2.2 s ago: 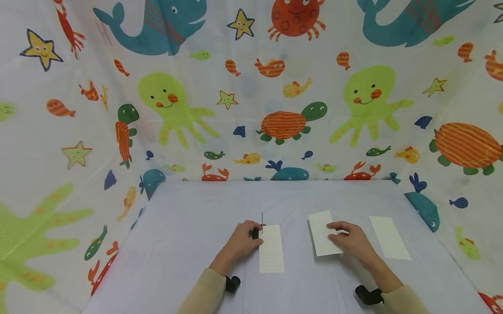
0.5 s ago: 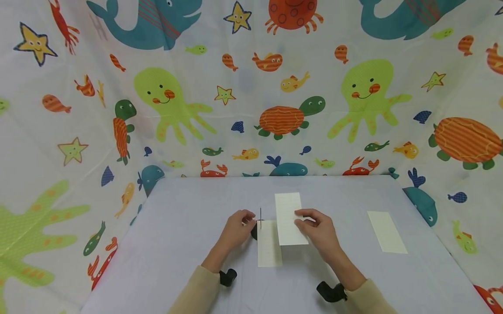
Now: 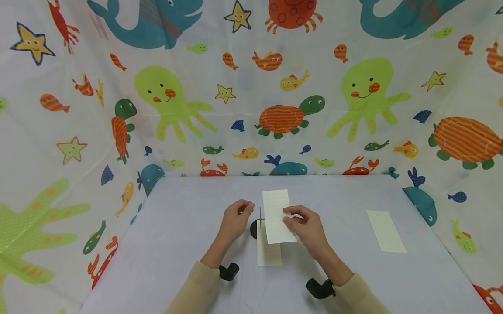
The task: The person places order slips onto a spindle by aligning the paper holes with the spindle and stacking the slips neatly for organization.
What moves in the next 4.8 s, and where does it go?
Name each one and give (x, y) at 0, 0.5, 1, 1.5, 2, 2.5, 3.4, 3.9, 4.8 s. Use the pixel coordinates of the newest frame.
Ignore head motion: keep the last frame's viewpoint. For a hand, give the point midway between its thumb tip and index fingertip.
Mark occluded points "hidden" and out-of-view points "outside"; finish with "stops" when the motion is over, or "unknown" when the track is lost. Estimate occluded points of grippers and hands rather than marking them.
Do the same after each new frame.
white lined order slip: (279, 216) (272, 217) (271, 220) (270, 221) (269, 222) (269, 222) (270, 225) (269, 224) (269, 238)
left hand: (249, 206) (251, 200) (254, 201) (253, 202) (254, 204) (254, 204) (255, 206) (255, 206) (253, 221)
right hand: (279, 216) (273, 218) (271, 220) (271, 220) (270, 221) (269, 222) (270, 225) (270, 225) (270, 240)

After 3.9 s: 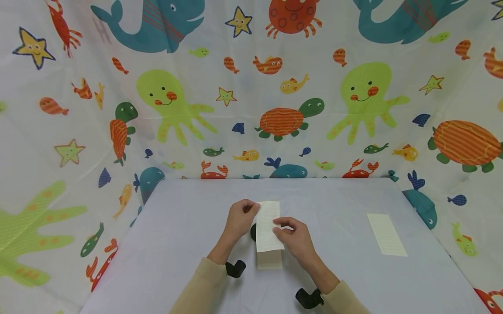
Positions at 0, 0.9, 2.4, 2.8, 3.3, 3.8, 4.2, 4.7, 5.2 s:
white lined order slip: (269, 226) (269, 240) (268, 246) stops
left hand: (255, 207) (252, 222) (254, 232) stops
right hand: (269, 227) (269, 242) (270, 250) (271, 251) (281, 254) (300, 253) (315, 250) (334, 238) (351, 232)

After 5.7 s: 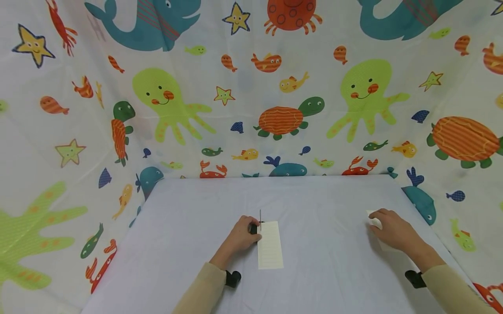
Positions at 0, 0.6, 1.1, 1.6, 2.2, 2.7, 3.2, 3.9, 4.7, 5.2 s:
white lined order slip: (376, 222) (376, 222) (376, 222) (382, 230) (383, 234) (384, 235) (383, 234) (370, 230) (348, 234) (336, 233)
right hand: (366, 226) (382, 228) (385, 232) (386, 232) (385, 234) (384, 234) (384, 231) (368, 229) (342, 231) (330, 230)

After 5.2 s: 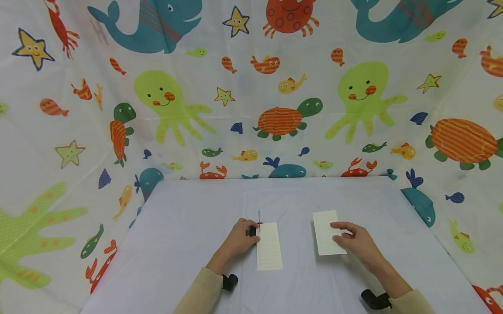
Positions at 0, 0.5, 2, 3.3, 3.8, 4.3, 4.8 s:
white lined order slip: (329, 233) (320, 229) (292, 221) (269, 222) stops
left hand: (254, 234) (253, 233) (250, 215) (253, 201) stops
right hand: (328, 231) (319, 228) (292, 220) (269, 222) stops

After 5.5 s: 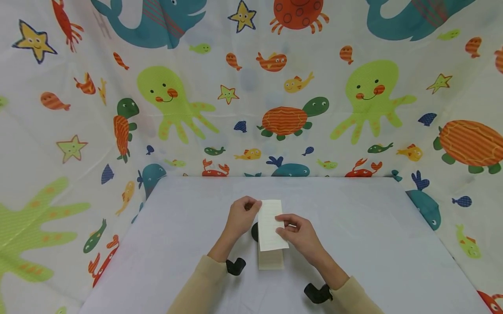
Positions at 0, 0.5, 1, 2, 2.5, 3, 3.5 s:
white lined order slip: (272, 225) (273, 223) (272, 225) (271, 234) (269, 241) (270, 244) (270, 245)
left hand: (256, 204) (257, 203) (257, 204) (256, 215) (255, 220) (254, 225) (254, 225)
right hand: (272, 224) (273, 223) (272, 226) (271, 236) (269, 244) (271, 249) (272, 251)

